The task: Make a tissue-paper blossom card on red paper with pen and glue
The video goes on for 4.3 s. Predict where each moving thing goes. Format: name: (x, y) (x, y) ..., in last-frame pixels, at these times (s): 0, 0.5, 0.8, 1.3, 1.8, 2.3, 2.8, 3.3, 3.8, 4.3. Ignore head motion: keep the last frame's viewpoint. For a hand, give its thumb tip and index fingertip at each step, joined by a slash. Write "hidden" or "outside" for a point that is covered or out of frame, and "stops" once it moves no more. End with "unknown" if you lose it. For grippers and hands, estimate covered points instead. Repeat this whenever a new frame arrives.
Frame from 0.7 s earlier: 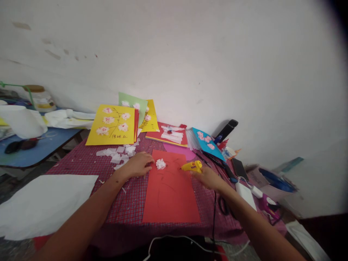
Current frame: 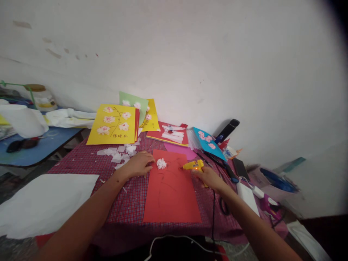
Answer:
left hand: (151, 166)/(154, 165) (152, 166)/(155, 165) (152, 166)/(155, 165) (152, 167)/(155, 165) (152, 166)/(155, 165) (152, 166)/(155, 165) (151, 167)/(155, 165) (147, 151)/(150, 150) (123, 151)/(125, 150) (113, 160)/(117, 158)

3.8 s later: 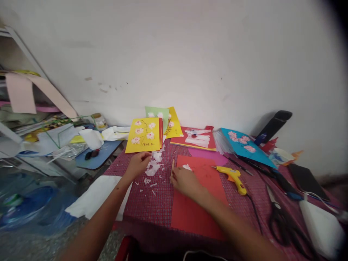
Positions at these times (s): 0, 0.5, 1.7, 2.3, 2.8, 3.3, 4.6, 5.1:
thin wooden stick: (173, 167) hidden (204, 194) (203, 195) (209, 200) (220, 186) (215, 161) (215, 161)
small pale pink tissue piece: hidden hidden (180, 186) (180, 189) (186, 199) (206, 190) hidden hidden
left hand: (150, 157)/(152, 156) (143, 166)/(146, 163) (179, 186)/(177, 187) (182, 192)/(181, 190) (187, 199)/(185, 199) (203, 191)/(202, 195) (209, 172)/(209, 176) (209, 172)/(209, 176)
right hand: (174, 178)/(174, 177) (173, 173)/(171, 169) (207, 196)/(200, 192) (207, 197)/(201, 194) (211, 199)/(206, 197) (221, 182)/(218, 182) (213, 163)/(212, 168) (213, 163)/(213, 168)

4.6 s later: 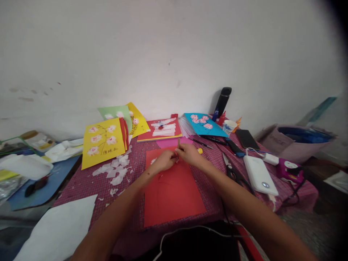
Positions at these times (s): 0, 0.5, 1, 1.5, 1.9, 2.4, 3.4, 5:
thin wooden stick: (179, 147) (179, 147) (178, 149) (179, 149) (181, 148) (182, 148) (185, 147) (197, 172)
small pale pink tissue piece: hidden hidden hidden hidden (178, 160) (178, 160) (177, 160) (171, 163)
left hand: (177, 160)/(177, 163) (177, 159)/(177, 163) (172, 161)/(177, 161) (177, 160)/(177, 162) (174, 160)/(176, 162) (173, 161)/(177, 161) (176, 160)/(178, 162) (115, 178)/(115, 182)
right hand: (177, 150)/(178, 154) (177, 150)/(178, 155) (176, 153)/(177, 157) (178, 153)/(178, 157) (180, 152)/(179, 156) (180, 153)/(179, 157) (183, 149)/(182, 153) (187, 176)/(186, 172)

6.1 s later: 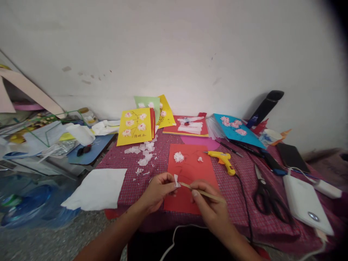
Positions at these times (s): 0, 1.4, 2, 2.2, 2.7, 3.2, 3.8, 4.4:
thin wooden stick: (201, 192) (202, 146) (201, 147) (201, 147) (203, 147) stops
small pale pink tissue piece: (177, 181) (200, 159) hidden hidden hidden hidden (200, 159) (200, 160)
left hand: (180, 185)/(175, 185) (196, 159)/(199, 160) (197, 159)/(199, 159) (196, 158)/(198, 159) (194, 160)/(199, 158) (196, 159)/(197, 160) (195, 158)/(196, 160) (197, 160)/(199, 159)
right hand: (195, 191)/(190, 191) (200, 151)/(199, 154) (199, 152)/(198, 154) stops

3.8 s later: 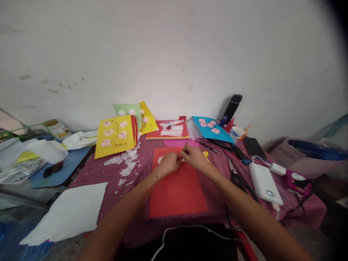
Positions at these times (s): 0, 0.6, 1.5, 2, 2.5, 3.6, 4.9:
thin wooden stick: (185, 149) (185, 150) (187, 149) (186, 150) (186, 150) (209, 181) (203, 186)
left hand: (178, 161)/(179, 162) (179, 161)/(182, 161) (178, 161)/(179, 163) (178, 160)/(180, 161) (178, 160)/(180, 161) (151, 185)/(158, 181) (131, 176)/(132, 173)
right hand: (183, 153)/(182, 156) (182, 155)/(181, 158) (186, 152)/(184, 155) (183, 155)/(181, 158) (184, 155)/(182, 158) (199, 178)/(199, 175) (194, 187)/(193, 182)

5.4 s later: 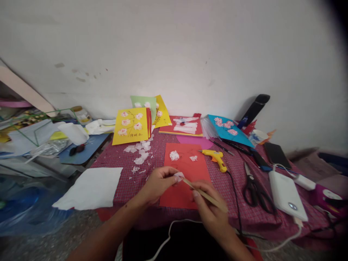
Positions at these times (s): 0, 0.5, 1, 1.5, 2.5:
thin wooden stick: (202, 194) (208, 187) (216, 183) (222, 184) (208, 147)
small pale pink tissue piece: (179, 176) (184, 182) (194, 187) (201, 190) hidden
left hand: (181, 179)/(182, 176) (185, 185)/(190, 182) (193, 188)/(200, 181) (199, 191)/(204, 189) (200, 155)/(202, 154)
right hand: (196, 192)/(191, 190) (202, 183)/(200, 183) (212, 179)/(210, 181) (215, 186)/(210, 185) (204, 151)/(200, 153)

